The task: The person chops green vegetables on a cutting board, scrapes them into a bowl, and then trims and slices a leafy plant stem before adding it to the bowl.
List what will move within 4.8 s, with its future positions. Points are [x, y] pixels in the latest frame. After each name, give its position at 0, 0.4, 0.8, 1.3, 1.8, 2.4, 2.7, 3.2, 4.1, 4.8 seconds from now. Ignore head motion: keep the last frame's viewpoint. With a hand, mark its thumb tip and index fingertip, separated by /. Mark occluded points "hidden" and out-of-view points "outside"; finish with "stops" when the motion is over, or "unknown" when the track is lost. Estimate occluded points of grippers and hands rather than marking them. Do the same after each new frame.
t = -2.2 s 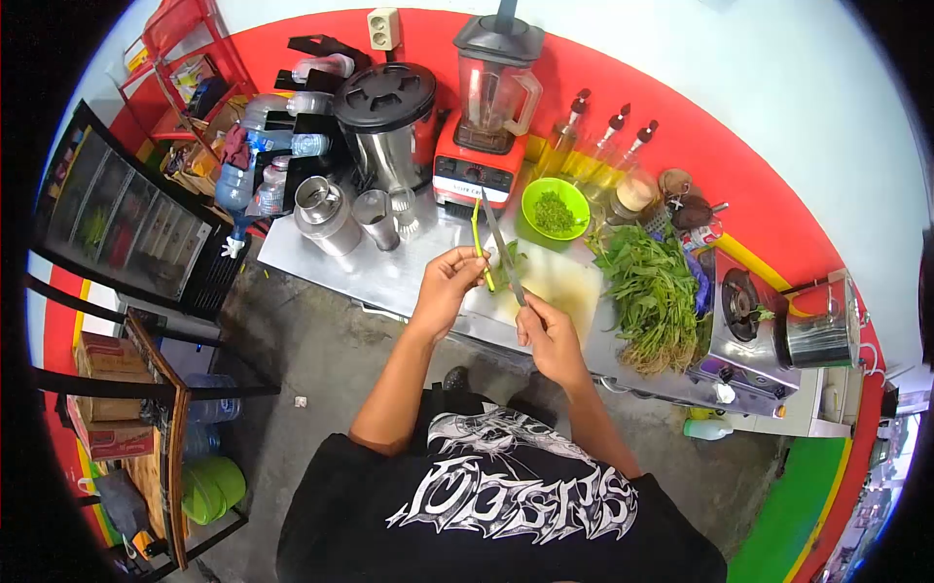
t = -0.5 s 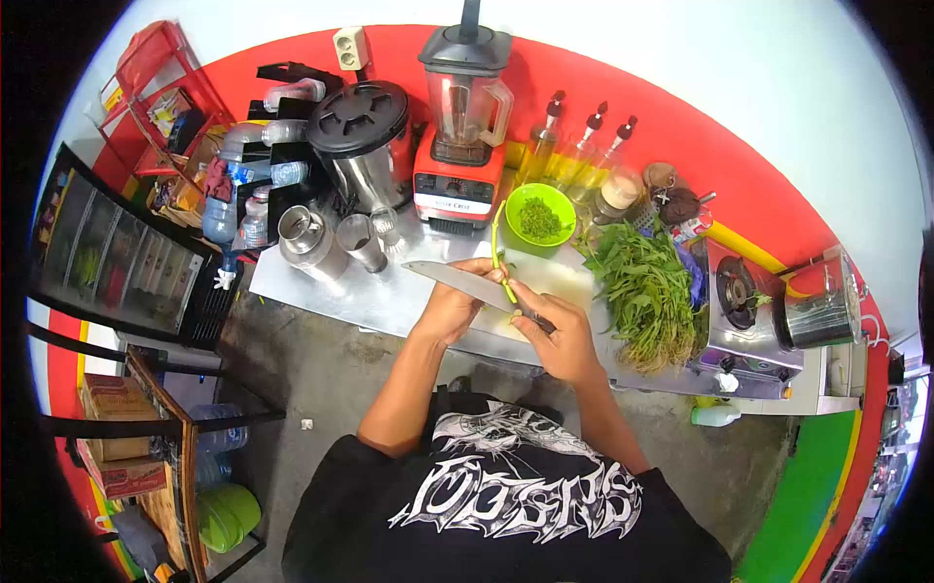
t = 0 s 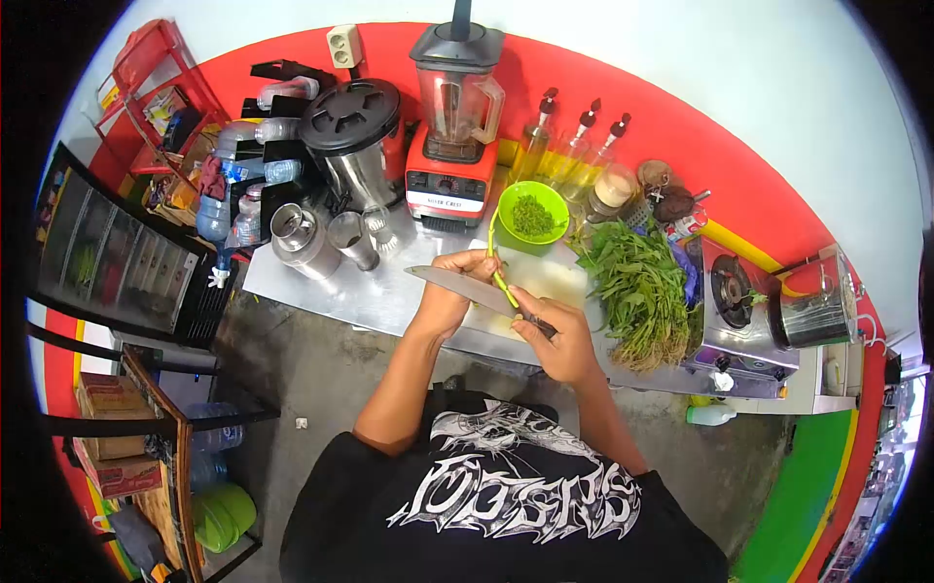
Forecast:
long green plant stem: [492, 258] [505, 264] [509, 272] [507, 275] [516, 281] [505, 284] [502, 285] [503, 289] [492, 305] [503, 302]
left hand: [493, 255]/[499, 264] [506, 261]/[511, 268] [502, 256]/[512, 254] [508, 266]/[515, 272] [510, 263]/[520, 266] [509, 259]/[513, 268] [503, 259]/[508, 265] [498, 260]/[505, 269] [482, 267]/[489, 272] [495, 268]/[500, 272]
right hand: [514, 323]/[514, 282] [514, 318]/[514, 277] [516, 322]/[518, 279] [518, 327]/[522, 285] [521, 327]/[527, 285] [523, 334]/[523, 295] [524, 334]/[523, 297] [523, 329]/[520, 292] [512, 338]/[505, 302] [518, 329]/[515, 290]

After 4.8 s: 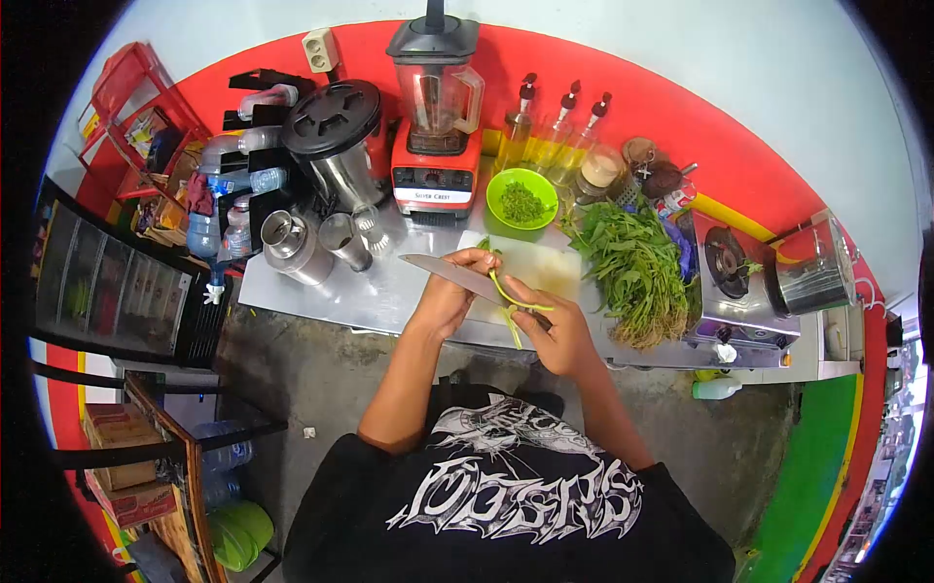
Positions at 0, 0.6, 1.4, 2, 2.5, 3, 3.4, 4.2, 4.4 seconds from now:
kitchen knife: [473, 284] [492, 252] [510, 257] [577, 225] [566, 273] [585, 292] [611, 308] [549, 279] [506, 275]
long green plant stem: [499, 287] [517, 276] [524, 272] [508, 273] [486, 265] [487, 260] hidden hidden hidden
short green stem piece: hidden hidden hidden [541, 302] [541, 302] [541, 302] [549, 302] [535, 236] [512, 227]
left hand: [488, 255]/[494, 258] [484, 257]/[502, 253] [524, 281]/[517, 292] [505, 281]/[500, 294] [482, 271]/[479, 272] [482, 263]/[478, 256] [534, 296]/[541, 290] [530, 243]/[531, 246] [513, 236]/[513, 235]
right hand: [516, 312]/[510, 274] [525, 291]/[530, 247] [536, 292]/[548, 244] [587, 261]/[598, 229] [578, 306]/[588, 281] [595, 325]/[606, 302] [615, 343]/[628, 321] [574, 318]/[579, 285] [546, 314]/[547, 273]

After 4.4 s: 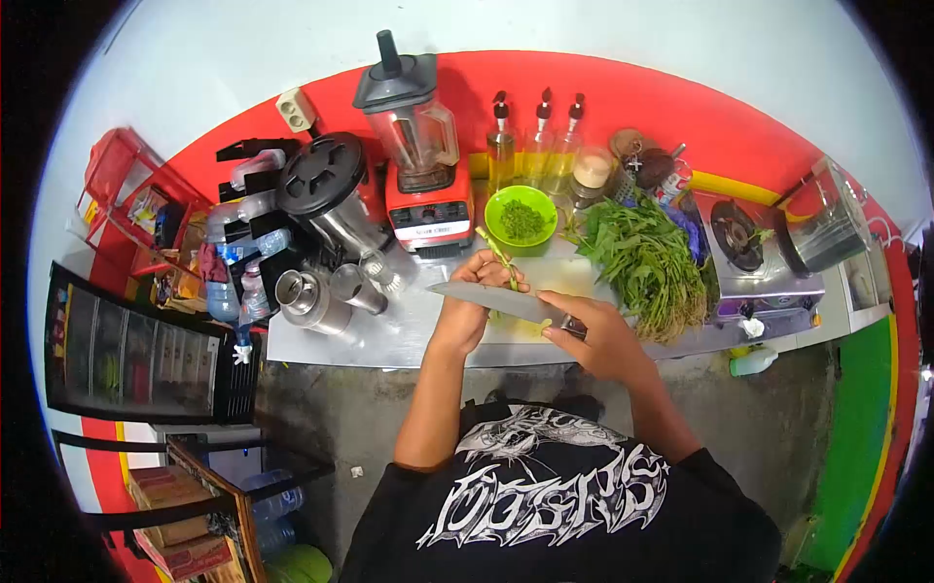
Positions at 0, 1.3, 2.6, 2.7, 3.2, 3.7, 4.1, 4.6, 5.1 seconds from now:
kitchen knife: [506, 302] [505, 305] [516, 305] [517, 306] [527, 310] [525, 307] [524, 303] [518, 297] [516, 297]
short green stem piece: [499, 257] [496, 263] [522, 283] [524, 283] [537, 292] [540, 293] [540, 290] [538, 288] [541, 296]
left hand: [507, 262]/[507, 261] [509, 272]/[513, 265] [516, 277]/[522, 272] [512, 270]/[516, 266] [528, 273]/[534, 273] [530, 276]/[537, 278] [528, 273]/[535, 274] [519, 268]/[526, 266] [525, 267]/[533, 270]

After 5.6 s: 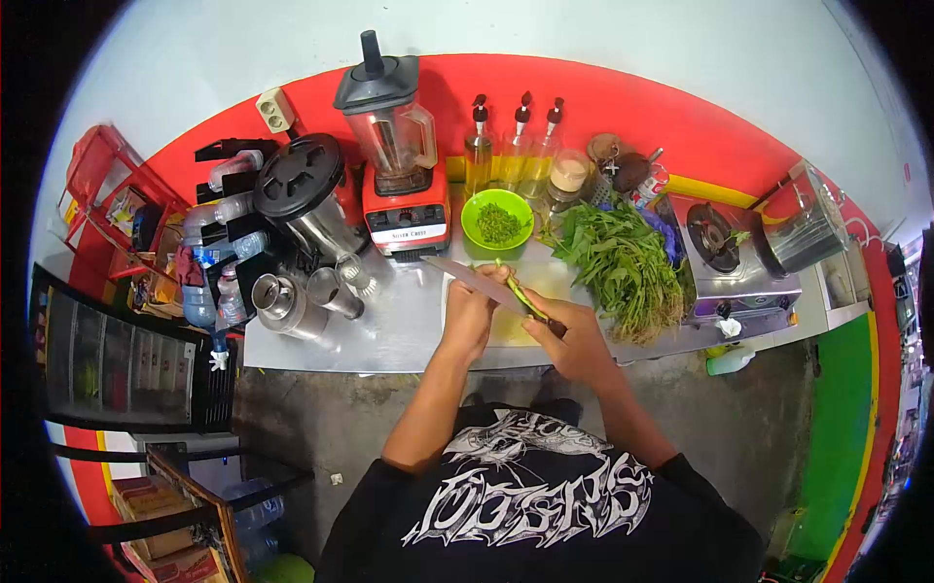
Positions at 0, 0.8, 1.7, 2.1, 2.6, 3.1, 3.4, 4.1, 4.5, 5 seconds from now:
kitchen knife: [495, 291] [523, 287] [515, 294] [520, 292] [516, 279] [507, 276] [498, 279] [492, 279] [503, 281] [534, 257]
short green stem piece: [522, 296] [531, 298] [527, 308] [536, 307] [544, 306] [545, 301] [536, 304] [523, 295] [527, 286] [517, 289]
left hand: [502, 265]/[507, 266] [506, 269]/[513, 268] [503, 279]/[512, 275] [504, 277]/[510, 272] [512, 279]/[519, 276] [540, 304]/[535, 305] [536, 303]/[529, 306] [517, 286]/[523, 289] [524, 291]/[527, 300] [513, 295]/[513, 309]
right hand: [527, 323]/[524, 286] [538, 316]/[532, 284] [530, 326]/[522, 292] [532, 322]/[526, 288] [535, 320]/[535, 281] [537, 320]/[543, 272] [531, 324]/[531, 275] [527, 327]/[525, 275] [535, 319]/[541, 278] [559, 298]/[570, 265]

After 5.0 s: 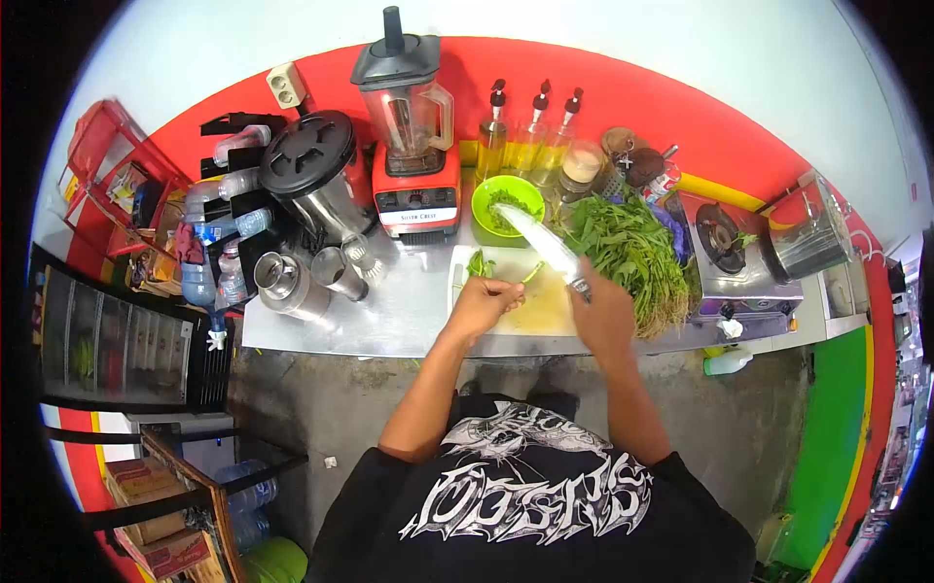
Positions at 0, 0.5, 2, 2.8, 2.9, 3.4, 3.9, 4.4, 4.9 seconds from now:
kitchen knife: [549, 246] [542, 287] [550, 306] [541, 292] [541, 291] [539, 293] [538, 294] [532, 288] [531, 287]
short green stem piece: [530, 277] [470, 274] [520, 304] [522, 306] stops
left hand: [525, 283]/[524, 297] [474, 284]/[470, 285] [518, 315]/[527, 305] [517, 317]/[527, 307] [518, 316]/[526, 307] [517, 316]/[527, 307] [515, 314]/[527, 306] [510, 316]/[524, 307] [508, 324]/[519, 307]
right hand: [572, 289]/[584, 256] [568, 315]/[575, 291] [557, 333]/[565, 334] [541, 322]/[549, 326] [543, 321]/[550, 326] [539, 325]/[543, 327] stops

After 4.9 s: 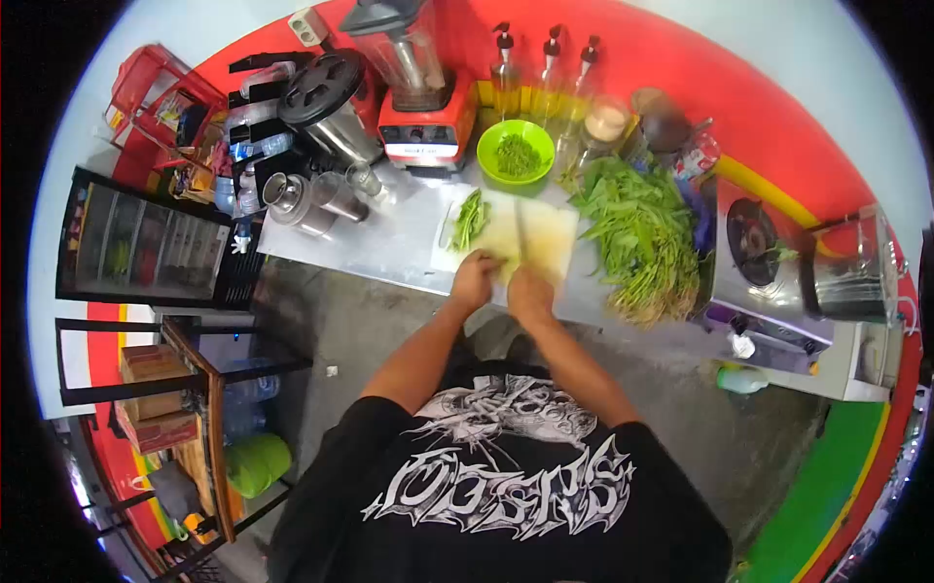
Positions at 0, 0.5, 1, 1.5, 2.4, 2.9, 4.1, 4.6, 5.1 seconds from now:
kitchen knife: [521, 238] [518, 240] [519, 245] [516, 244] [513, 237] [509, 239] [507, 239] stops
right hand: [515, 281]/[522, 280] [517, 280]/[526, 276] [517, 285]/[524, 282] [515, 283]/[522, 283] [514, 282]/[520, 274] [509, 283]/[516, 279] [503, 285]/[508, 276] [496, 283]/[505, 276] [496, 281]/[501, 274]

